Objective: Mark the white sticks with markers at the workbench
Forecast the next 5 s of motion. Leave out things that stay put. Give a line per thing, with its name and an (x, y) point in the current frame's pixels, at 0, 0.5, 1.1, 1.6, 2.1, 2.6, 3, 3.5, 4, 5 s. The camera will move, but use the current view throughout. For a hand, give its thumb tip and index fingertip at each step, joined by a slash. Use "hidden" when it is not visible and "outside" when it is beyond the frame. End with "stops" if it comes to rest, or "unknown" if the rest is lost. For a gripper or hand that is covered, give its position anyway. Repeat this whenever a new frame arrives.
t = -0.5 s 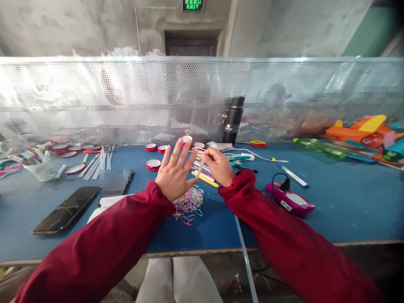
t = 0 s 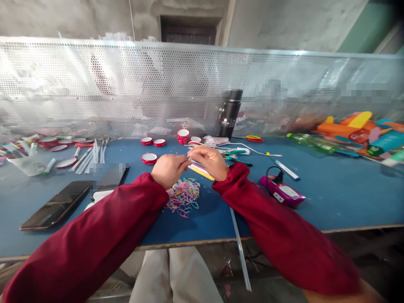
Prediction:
pale flat craft stick: (189, 157) (187, 157) (198, 147) (195, 146) (195, 147) (189, 156) (181, 145) (178, 144) (186, 168) (186, 176)
left hand: (190, 163)/(186, 169) (187, 159)/(184, 164) (175, 148)/(175, 158) (161, 138)/(180, 145) (166, 141)/(177, 145) (187, 156)/(187, 162) (180, 149)/(181, 153) (178, 148)/(180, 149) (194, 167)/(189, 168) (191, 161)/(191, 170)
right hand: (191, 154)/(189, 157) (191, 155)/(189, 157) (208, 141)/(206, 146) (208, 141)/(208, 147) (207, 142)/(207, 147) (195, 149)/(194, 151) (181, 178)/(176, 160) (193, 153)/(194, 164) (192, 154)/(194, 157) (188, 159)/(190, 161)

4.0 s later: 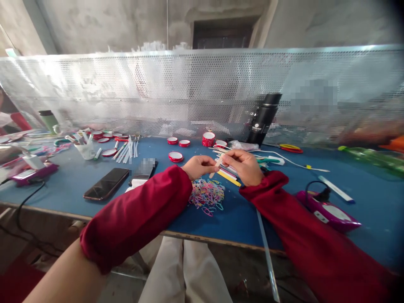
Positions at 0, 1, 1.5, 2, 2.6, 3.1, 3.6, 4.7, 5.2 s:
pale flat craft stick: (215, 169) (213, 176) (212, 173) (210, 172) (209, 171) (211, 162) (210, 162) (200, 156) (200, 156)
left hand: (223, 169)/(218, 169) (220, 163)/(219, 172) (219, 164)/(218, 170) (219, 163)/(217, 169) (218, 163)/(218, 169) (215, 164)/(217, 166) (213, 170)/(216, 164) (203, 156)/(206, 156) (202, 156)/(207, 155)
right hand: (222, 157)/(223, 159) (218, 161)/(218, 163) (218, 162)/(217, 162) (218, 162)/(218, 162) (218, 161)/(218, 163) (240, 144)/(242, 148) (249, 154)/(248, 154) (228, 168)/(225, 169) (233, 173)/(230, 172)

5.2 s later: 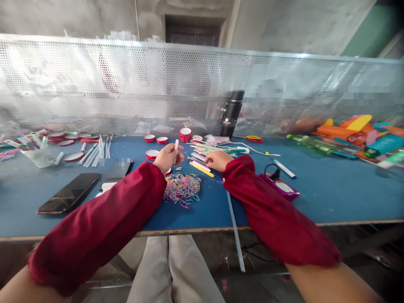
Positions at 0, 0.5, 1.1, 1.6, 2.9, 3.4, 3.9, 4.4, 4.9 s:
pale flat craft stick: (175, 151) (175, 151) (176, 151) (184, 157) (185, 156) (178, 150) (185, 158) (188, 162) (190, 168)
white marker with black end: (201, 166) (200, 166) (199, 155) (203, 155) (201, 155) (206, 153) stops
left hand: (177, 151)/(182, 149) (177, 151)/(182, 149) (184, 156)/(182, 156) (191, 164)/(184, 166) (188, 164)/(184, 165) (183, 153)/(180, 152) (190, 160)/(189, 159) (193, 164)/(192, 167) (196, 167)/(195, 171)
right hand: (208, 165)/(206, 164) (203, 169)/(202, 168) (198, 155)/(199, 154) (194, 154)/(195, 159) (191, 160)/(191, 154) (196, 160)/(197, 152) (192, 156)/(196, 147) stops

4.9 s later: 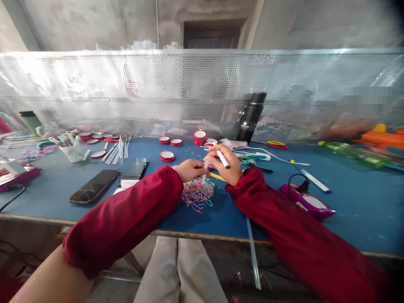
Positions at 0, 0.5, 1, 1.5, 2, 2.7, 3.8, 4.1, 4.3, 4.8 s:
pale flat craft stick: (205, 172) (200, 164) stops
left hand: (211, 171)/(209, 176) (206, 164)/(204, 168) stops
right hand: (206, 157)/(209, 151) (228, 147)/(213, 145) (211, 156)/(211, 157) stops

